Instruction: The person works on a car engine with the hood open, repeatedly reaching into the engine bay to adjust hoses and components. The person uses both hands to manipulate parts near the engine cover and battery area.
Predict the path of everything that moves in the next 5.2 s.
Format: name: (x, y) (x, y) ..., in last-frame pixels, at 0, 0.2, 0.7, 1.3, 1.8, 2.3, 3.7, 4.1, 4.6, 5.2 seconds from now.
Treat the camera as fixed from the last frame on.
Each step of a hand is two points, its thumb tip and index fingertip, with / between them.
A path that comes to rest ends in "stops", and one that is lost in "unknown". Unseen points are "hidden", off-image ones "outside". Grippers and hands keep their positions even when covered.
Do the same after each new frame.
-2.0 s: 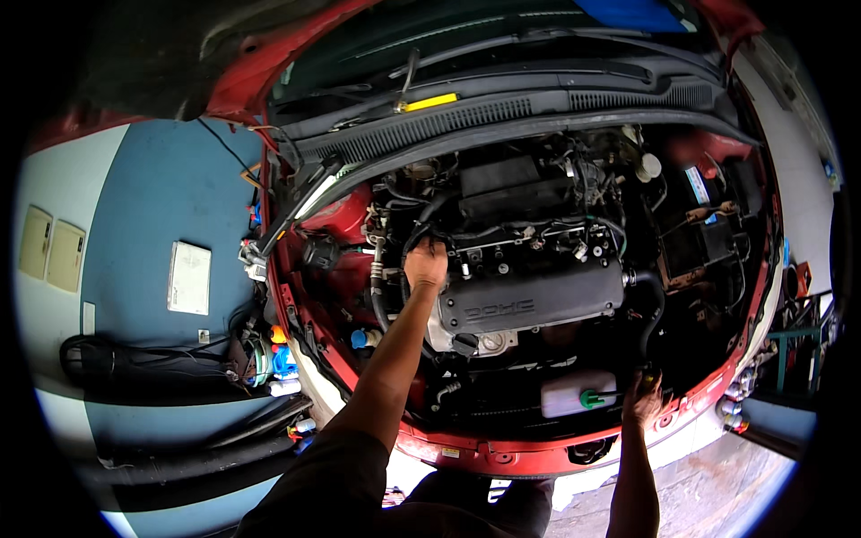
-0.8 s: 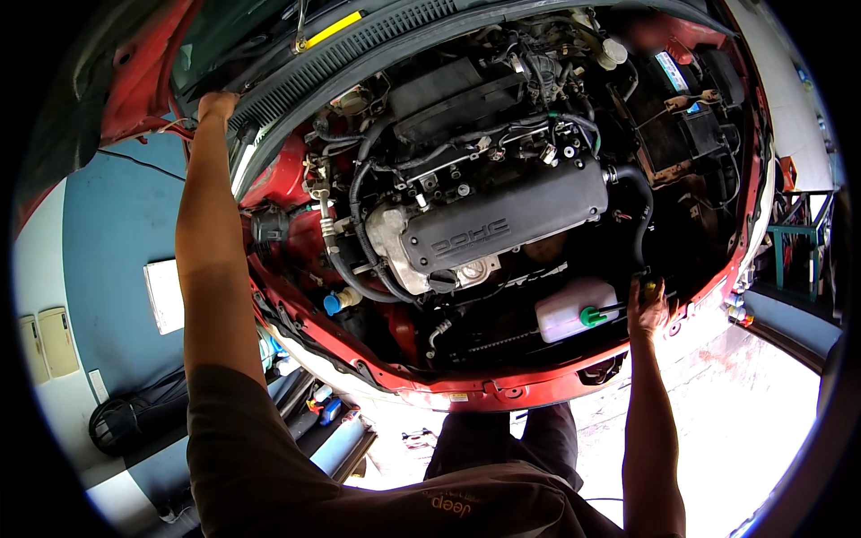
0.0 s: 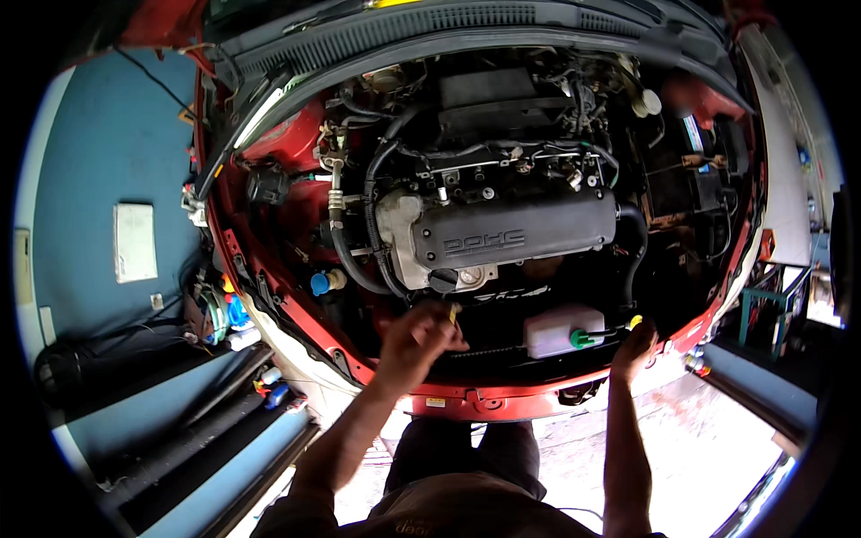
small metal bolt: (452, 316) (477, 347) hidden hidden hidden hidden hidden hidden hidden hidden
left hand: (439, 321)/(445, 308) (470, 356)/(473, 339) (402, 311)/(396, 286) (309, 279)/(297, 261) (308, 282)/(299, 268) (308, 280)/(301, 270) stops
right hand: (630, 322)/(638, 313) (520, 345)/(511, 342) (474, 255)/(474, 242) (472, 183)/(475, 178) (477, 180)/(479, 176) (465, 175)/(484, 179) (471, 185)/(475, 176) (467, 181)/(475, 175) (465, 188)/(472, 176) (456, 179)/(471, 178)

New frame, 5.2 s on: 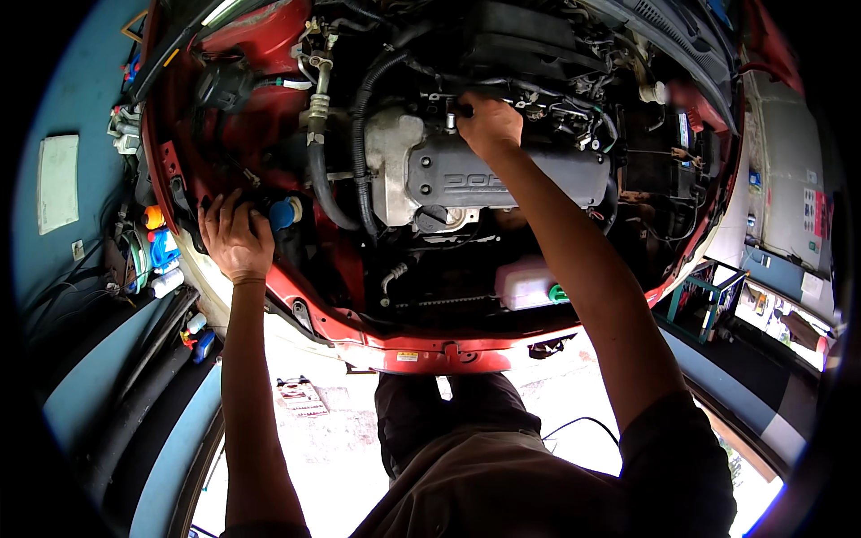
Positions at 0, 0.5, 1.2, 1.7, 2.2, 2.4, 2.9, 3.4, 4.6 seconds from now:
right hand: (451, 107)/(465, 109) (451, 109)/(466, 110) (451, 109)/(464, 111) (452, 109)/(465, 111) (449, 110)/(462, 112) (449, 111)/(461, 113) (457, 116)/(457, 108) (444, 114)/(454, 113) outside

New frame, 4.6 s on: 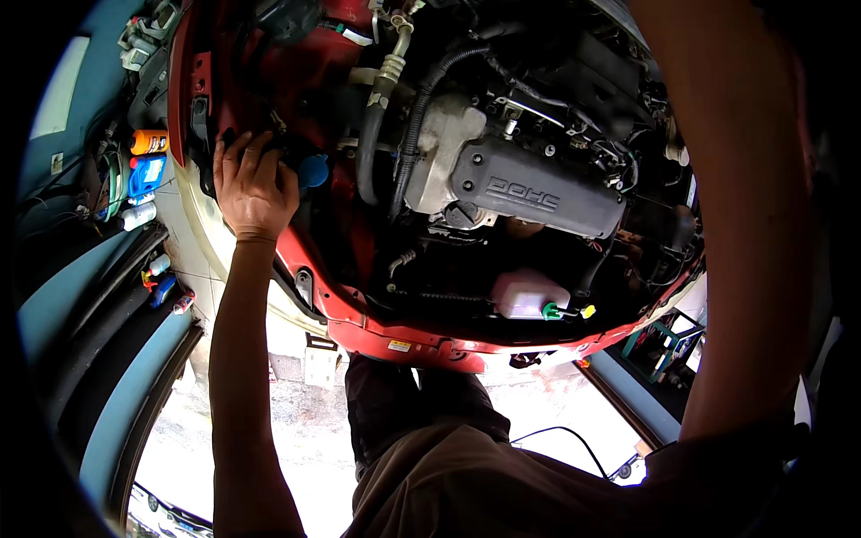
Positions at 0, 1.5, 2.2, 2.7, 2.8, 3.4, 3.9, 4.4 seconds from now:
left hand: (275, 163)/(275, 152) (270, 167)/(267, 149) (267, 149)/(265, 135) (268, 167)/(264, 159) stops
right hand: outside (587, 158)/(593, 158) (609, 152)/(616, 149) (608, 141)/(616, 138) (607, 139)/(615, 136) (609, 137)/(619, 135) (614, 137)/(624, 135) (613, 132)/(623, 129)

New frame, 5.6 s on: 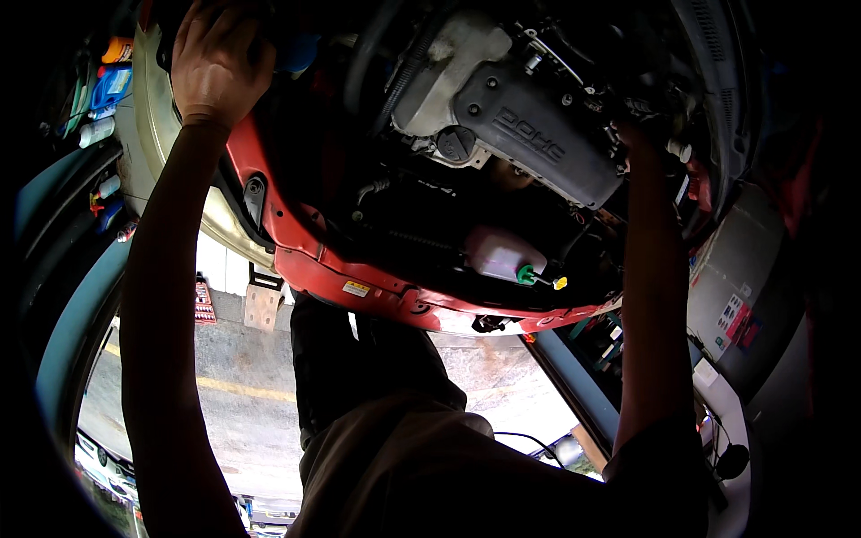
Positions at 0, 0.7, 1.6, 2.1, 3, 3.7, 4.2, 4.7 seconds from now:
right hand: (617, 105)/(627, 108) (605, 99)/(616, 105) (592, 99)/(603, 109) (589, 101)/(601, 109) (596, 101)/(607, 108) unknown

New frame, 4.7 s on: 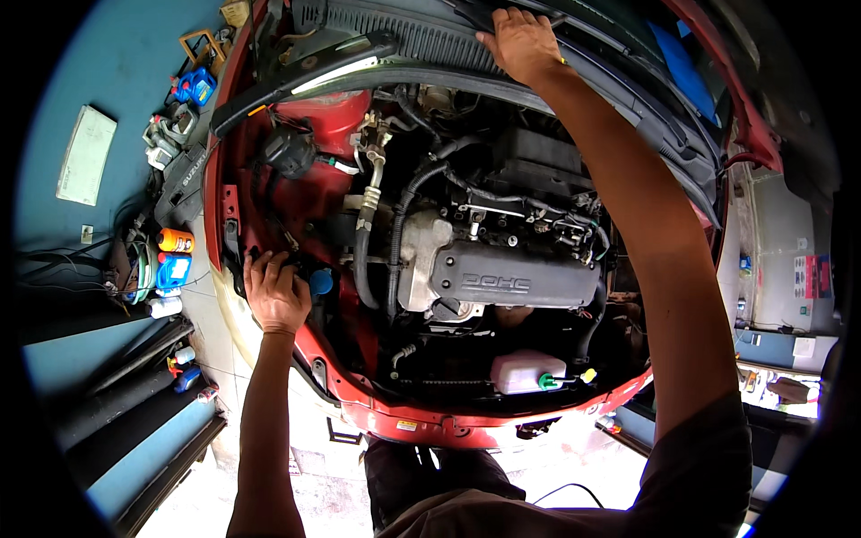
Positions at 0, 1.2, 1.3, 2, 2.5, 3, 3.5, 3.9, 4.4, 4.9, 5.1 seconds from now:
ratchet wrench with socket extension: (490, 22) (595, 246) (590, 243) (588, 248) (589, 249) (599, 286) (598, 273) (598, 248) (592, 246) (594, 235) (600, 245)
right hand: (482, 32)/(500, 15) (599, 243)/(598, 230) (594, 243)/(593, 229) (591, 246)/(581, 236) (577, 255)/(584, 239) (607, 254)/(599, 239) (604, 244)/(595, 232) (593, 243)/(596, 243) (587, 242)/(595, 242) (595, 239)/(594, 228) (591, 231)/(596, 228)

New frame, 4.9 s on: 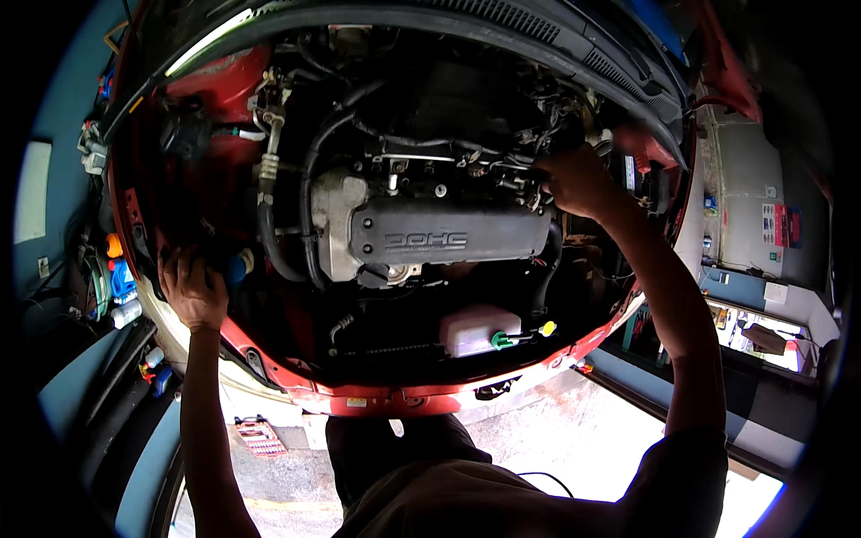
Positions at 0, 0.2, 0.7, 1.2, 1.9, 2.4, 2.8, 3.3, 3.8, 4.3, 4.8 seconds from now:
ratchet wrench with socket extension: (543, 182) (551, 192) (580, 234) (590, 248) (567, 272) (556, 236) (542, 213) (527, 195) (524, 199) (530, 249) (532, 248)
left hand: (205, 266)/(203, 256) (204, 259)/(202, 249) (202, 253)/(199, 245) (203, 257)/(196, 244) (492, 221)/(498, 209) (475, 189)/(480, 172) (481, 194)/(485, 182) (483, 198)/(484, 184) stops
right hand: (544, 187)/(543, 174) (539, 177)/(546, 173) (561, 177)/(566, 179) (586, 180)/(573, 173) (589, 306)/(595, 291) (564, 251)/(563, 241) (541, 219)/(546, 215) (528, 208)/(533, 193) (521, 209)/(524, 193) (521, 197)/(531, 207) (531, 202)/(537, 208)

